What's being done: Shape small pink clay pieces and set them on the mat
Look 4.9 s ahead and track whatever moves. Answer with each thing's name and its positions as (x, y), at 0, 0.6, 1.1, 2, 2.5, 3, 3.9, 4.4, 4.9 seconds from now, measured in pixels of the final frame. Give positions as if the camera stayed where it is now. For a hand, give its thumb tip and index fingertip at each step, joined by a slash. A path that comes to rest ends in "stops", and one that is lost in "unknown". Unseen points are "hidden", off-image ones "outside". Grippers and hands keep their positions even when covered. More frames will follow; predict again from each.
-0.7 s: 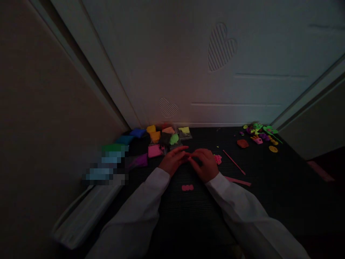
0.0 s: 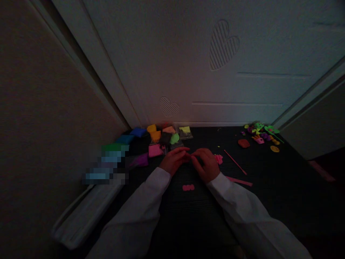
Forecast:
left hand: (185, 152)/(189, 149) (184, 152)/(189, 149) (186, 154)/(190, 149) (188, 155)/(190, 156) (189, 157)/(192, 157) (189, 158)/(190, 156) (187, 155)/(191, 153) (184, 152)/(189, 147) (190, 159)/(190, 149)

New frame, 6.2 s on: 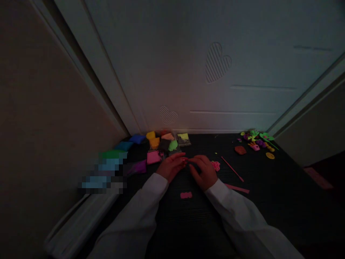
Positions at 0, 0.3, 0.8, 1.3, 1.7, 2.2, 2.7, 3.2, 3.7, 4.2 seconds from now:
small pink clay piece: (185, 161) (183, 163) (183, 163) (183, 163) (183, 163) (185, 163) (186, 162) (187, 164) (187, 165) (188, 175)
left hand: (184, 160)/(185, 154) (183, 161)/(184, 154) (182, 160)/(184, 154) (182, 159)/(184, 154) (182, 159)/(183, 160) (184, 162)/(183, 160) (185, 165)/(185, 158) (185, 162)/(187, 154) (187, 164)/(189, 155) (178, 157)/(182, 152)
right hand: (193, 166)/(188, 160) (192, 167)/(188, 161) (192, 167)/(189, 160) (193, 167)/(188, 159) (192, 167)/(188, 160) (192, 167)/(188, 160) (192, 167)/(188, 160) (191, 168)/(187, 161) (190, 167)/(188, 163) (189, 176)/(187, 174)

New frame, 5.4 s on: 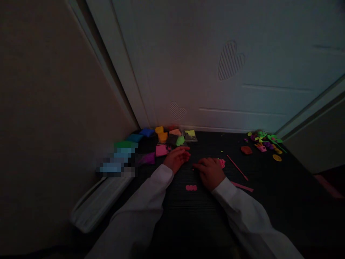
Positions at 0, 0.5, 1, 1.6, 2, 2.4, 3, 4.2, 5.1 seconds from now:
right hand: (201, 172)/(194, 166) (199, 179)/(193, 169) (200, 178)/(193, 168) stops

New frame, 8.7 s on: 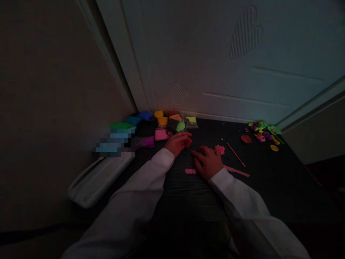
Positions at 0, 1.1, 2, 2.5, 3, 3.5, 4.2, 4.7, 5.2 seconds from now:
left hand: (187, 137)/(191, 135) (194, 151)/(197, 150) (196, 152)/(197, 147) (196, 152)/(196, 146) (194, 150)/(193, 145) (190, 140)/(190, 140) stops
right hand: (197, 159)/(193, 152) (204, 146)/(200, 143) (208, 145)/(204, 142) (209, 145)/(204, 142) (206, 148)/(201, 145) (198, 156)/(194, 152) (197, 157)/(192, 153) (198, 157)/(194, 154) (199, 153)/(197, 150)

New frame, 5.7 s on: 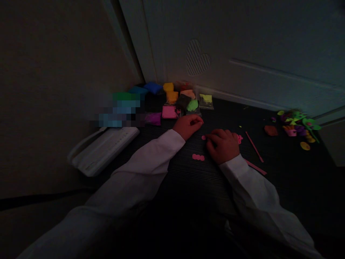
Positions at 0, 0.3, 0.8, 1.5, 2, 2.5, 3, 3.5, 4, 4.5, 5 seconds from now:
small pink clay piece: (203, 137) (203, 137) (203, 138) (202, 138) (202, 138) (203, 138) (203, 138) (203, 138) (208, 132) stops
left hand: (202, 124)/(204, 124) (202, 124)/(203, 124) (202, 124)/(203, 124) (202, 124)/(203, 124) (201, 124)/(203, 124) (202, 124)/(204, 124) (202, 124)/(203, 124) (204, 125)/(205, 125) (209, 138)/(208, 132) (207, 133)/(208, 132) (207, 134)/(207, 132)
right hand: (210, 141)/(207, 137) (209, 141)/(205, 135) (208, 139)/(205, 135) (207, 138)/(205, 135) (209, 137)/(204, 135) (205, 138)/(205, 136) (205, 138)/(205, 136) (206, 137)/(205, 136) (213, 131)/(211, 132) stops

